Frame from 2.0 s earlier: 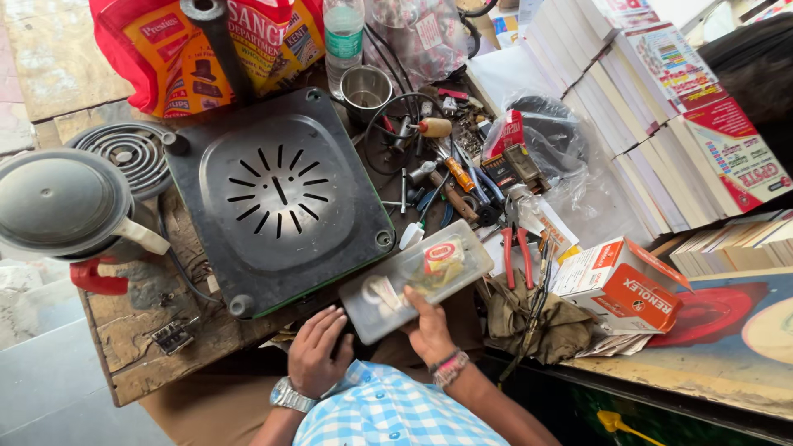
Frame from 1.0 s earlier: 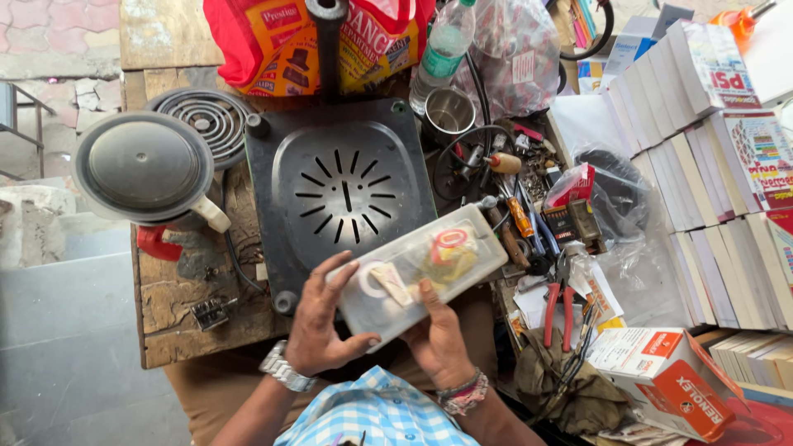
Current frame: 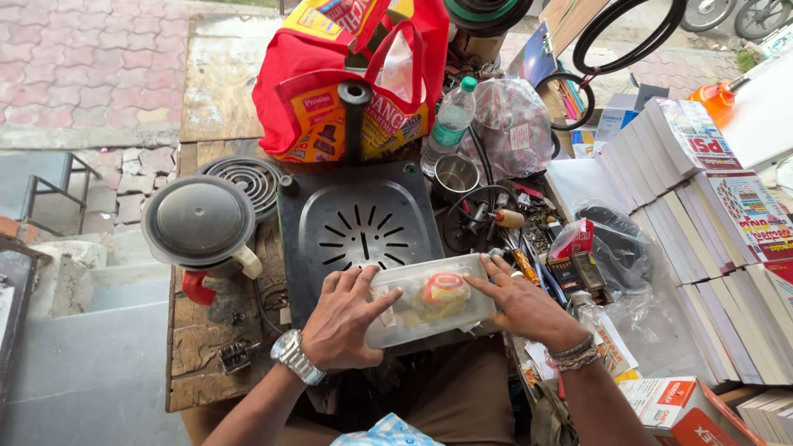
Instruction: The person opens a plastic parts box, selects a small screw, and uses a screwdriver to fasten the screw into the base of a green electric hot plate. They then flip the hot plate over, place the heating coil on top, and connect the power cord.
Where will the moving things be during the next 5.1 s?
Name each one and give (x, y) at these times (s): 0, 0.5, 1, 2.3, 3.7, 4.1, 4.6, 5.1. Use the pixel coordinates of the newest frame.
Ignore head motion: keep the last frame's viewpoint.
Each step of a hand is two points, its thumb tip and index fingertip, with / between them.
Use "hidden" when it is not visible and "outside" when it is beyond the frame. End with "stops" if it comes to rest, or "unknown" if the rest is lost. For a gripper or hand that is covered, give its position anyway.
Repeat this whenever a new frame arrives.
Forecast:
clear plastic box lid: (428, 300) (442, 286) (515, 242) (505, 233) stops
small red and white packet: (446, 285) (455, 288) (455, 288) (463, 282) stops
purple tape roll: hidden hidden (369, 306) (369, 306) (369, 306) (373, 303) (371, 303) (443, 295)
left hand: (373, 354)/(398, 289) (398, 332)/(427, 272) (386, 357)/(370, 281) (385, 358)/(376, 285) (355, 344)/(357, 270) (360, 342)/(360, 295) (348, 346)/(354, 327) (351, 342)/(357, 331)
right hand: (492, 313)/(464, 268) (496, 318)/(484, 274) (529, 299)/(543, 263) (494, 280)/(486, 266) (382, 354)/(366, 332) (388, 341)/(372, 323) (390, 323)/(372, 308) (452, 314)/(447, 306)

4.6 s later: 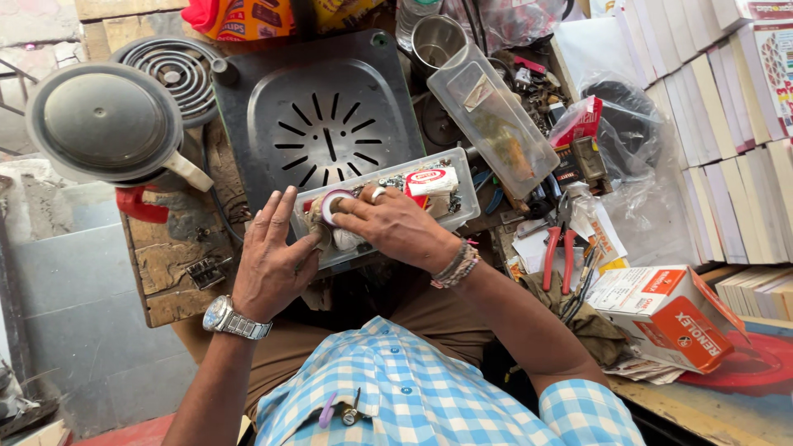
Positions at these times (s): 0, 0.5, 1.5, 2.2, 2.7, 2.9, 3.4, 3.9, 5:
purple tape roll: (337, 207) (417, 194) hidden (421, 203) stops
blue tape roll: hidden hidden (389, 196) (405, 203) stops
left hand: (315, 253)/(320, 234) (317, 250)/(322, 238) (314, 234)/(311, 215) (311, 206)/(305, 210) (323, 232)/(310, 231) (322, 229)/(314, 219) (311, 218)/(307, 221) (322, 229)/(320, 237) (318, 233)/(316, 226)
right hand: (358, 228)/(336, 213) (428, 215)/(422, 206) (394, 214)/(385, 197) (332, 236)/(334, 215) (330, 245)/(331, 220) (334, 240)/(347, 223) (340, 239)/(346, 224) stops

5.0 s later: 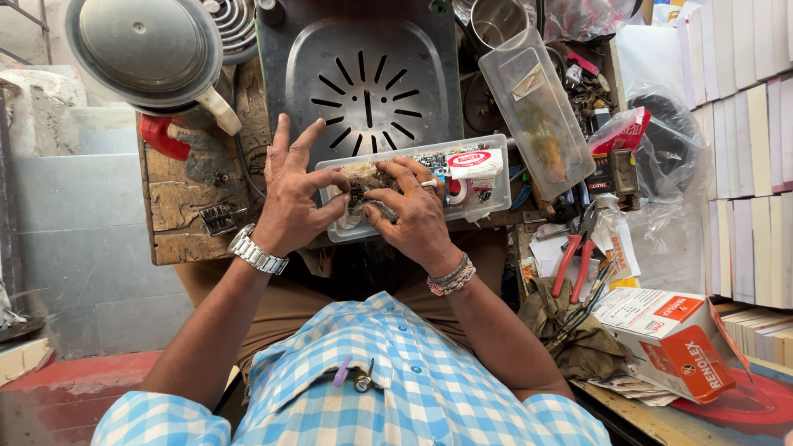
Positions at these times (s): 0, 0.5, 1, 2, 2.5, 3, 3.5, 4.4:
left hand: (344, 201)/(343, 193) (356, 200)/(344, 208) (344, 205)/(340, 206) (364, 79)/(361, 78) (363, 86)/(361, 83) (362, 100)/(360, 83) (368, 97)/(365, 90) (362, 92)/(374, 83)

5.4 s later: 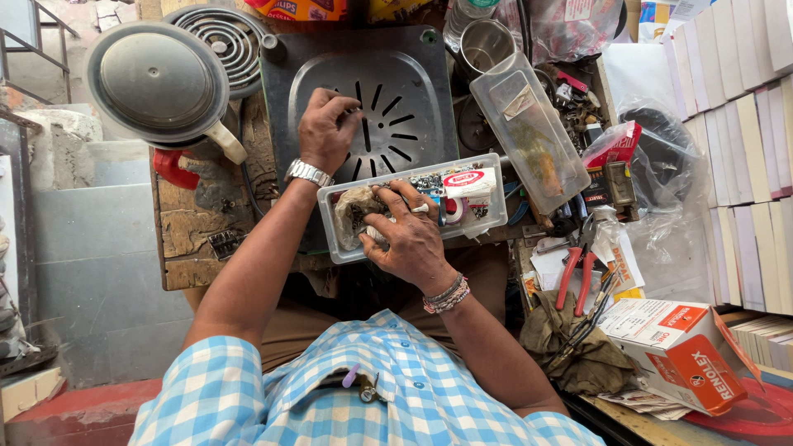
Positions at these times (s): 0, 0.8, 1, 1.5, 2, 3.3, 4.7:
clear plastic box lid: (529, 133) (529, 133) (529, 133) (531, 111) (568, 111) (494, 132) (413, 205)
purple tape roll: (452, 209) (452, 209) (452, 209) (452, 209) hidden (442, 192) hidden
left hand: (361, 115)/(358, 108) (338, 144)/(340, 126) (319, 183)/(317, 171) (412, 237)/(414, 213) (465, 197)/(471, 181) (426, 246)/(440, 225) (393, 261)/(380, 193)
right hand: (362, 241)/(369, 223) (390, 240)/(395, 226) (525, 170)/(531, 161) (520, 185)/(565, 123) (539, 186)/(602, 116) (519, 225)/(544, 149) (468, 241)/(421, 196)

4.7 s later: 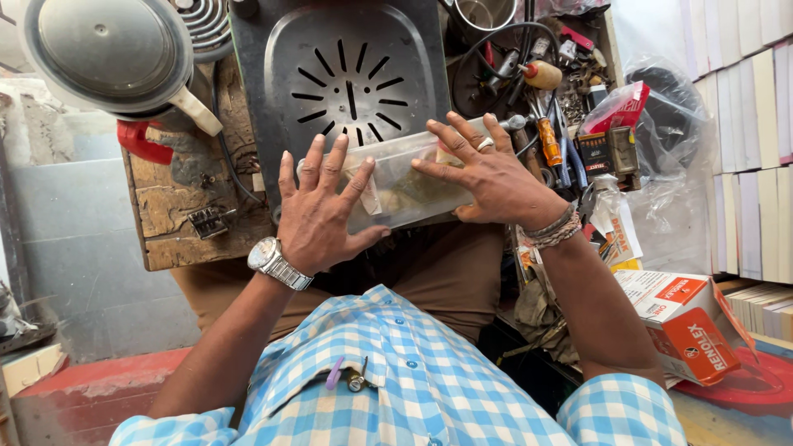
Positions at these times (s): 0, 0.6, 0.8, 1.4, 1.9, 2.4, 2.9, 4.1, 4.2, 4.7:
clear plastic box lid: (403, 177) (422, 94) (413, 96) (417, 84) (419, 95) (402, 173) stops
blue tape roll: hidden hidden hidden (382, 185) (348, 194) (335, 189) (335, 189) (324, 182) stops
left hand: (384, 235)/(369, 164) (362, 189)/(358, 179) (416, 209)/(422, 187) (373, 186)/(374, 173) (342, 187)/(344, 174) (259, 152)/(263, 130) (318, 187)/(293, 143) (353, 223)/(337, 180) (356, 221)/(349, 189) (397, 291)/(398, 263)
right hand: (463, 213)/(412, 166) (457, 193)/(452, 140) (454, 178)/(449, 134) (465, 147)/(462, 108) (457, 168)/(461, 110) (476, 214)/(438, 157) (399, 245)/(374, 169) (451, 139)/(456, 104) (457, 136)/(473, 100) (472, 139)/(479, 151)

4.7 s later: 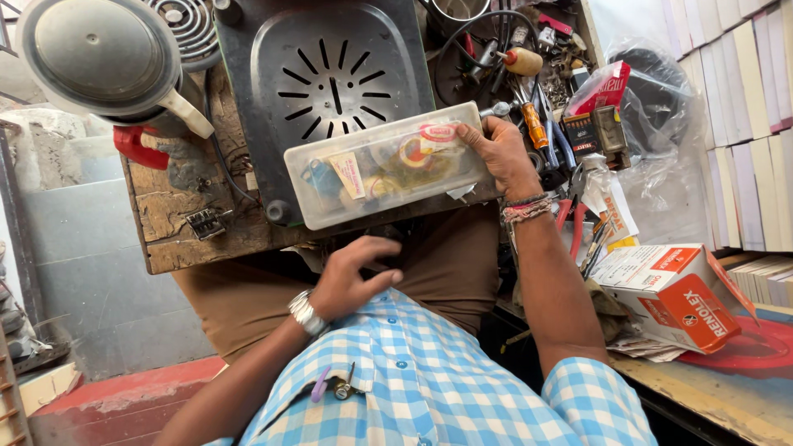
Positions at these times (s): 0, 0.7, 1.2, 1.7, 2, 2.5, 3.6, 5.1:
clear plastic parts box: (385, 168) (385, 246) (449, 311) (419, 253) (427, 252) (425, 230) hidden hidden
clear plastic box lid: (385, 165) (386, 245) (449, 311) (420, 251) (429, 250) (426, 228) hidden hidden
small red and white packet: (439, 134) (444, 293) (476, 341) (433, 262) (439, 258) hidden hidden hidden
purple tape roll: (415, 151) (419, 281) hidden hidden hidden hidden hidden hidden
blue tape roll: (322, 177) (356, 203) hidden hidden hidden hidden hidden hidden
left hand: (394, 279)/(393, 252) (381, 281)/(384, 241) (439, 292)/(447, 304) (410, 225)/(418, 229) (419, 224)/(429, 226) (420, 200)/(425, 195) (359, 162)/(342, 128) (367, 156)/(345, 124)
right hand: (459, 126)/(467, 139) (454, 311)/(459, 277) (485, 361)/(467, 346) (431, 275)/(426, 267) (435, 274)/(442, 257) (437, 220)/(436, 210) (524, 123)/(526, 118) (505, 48)/(508, 47)

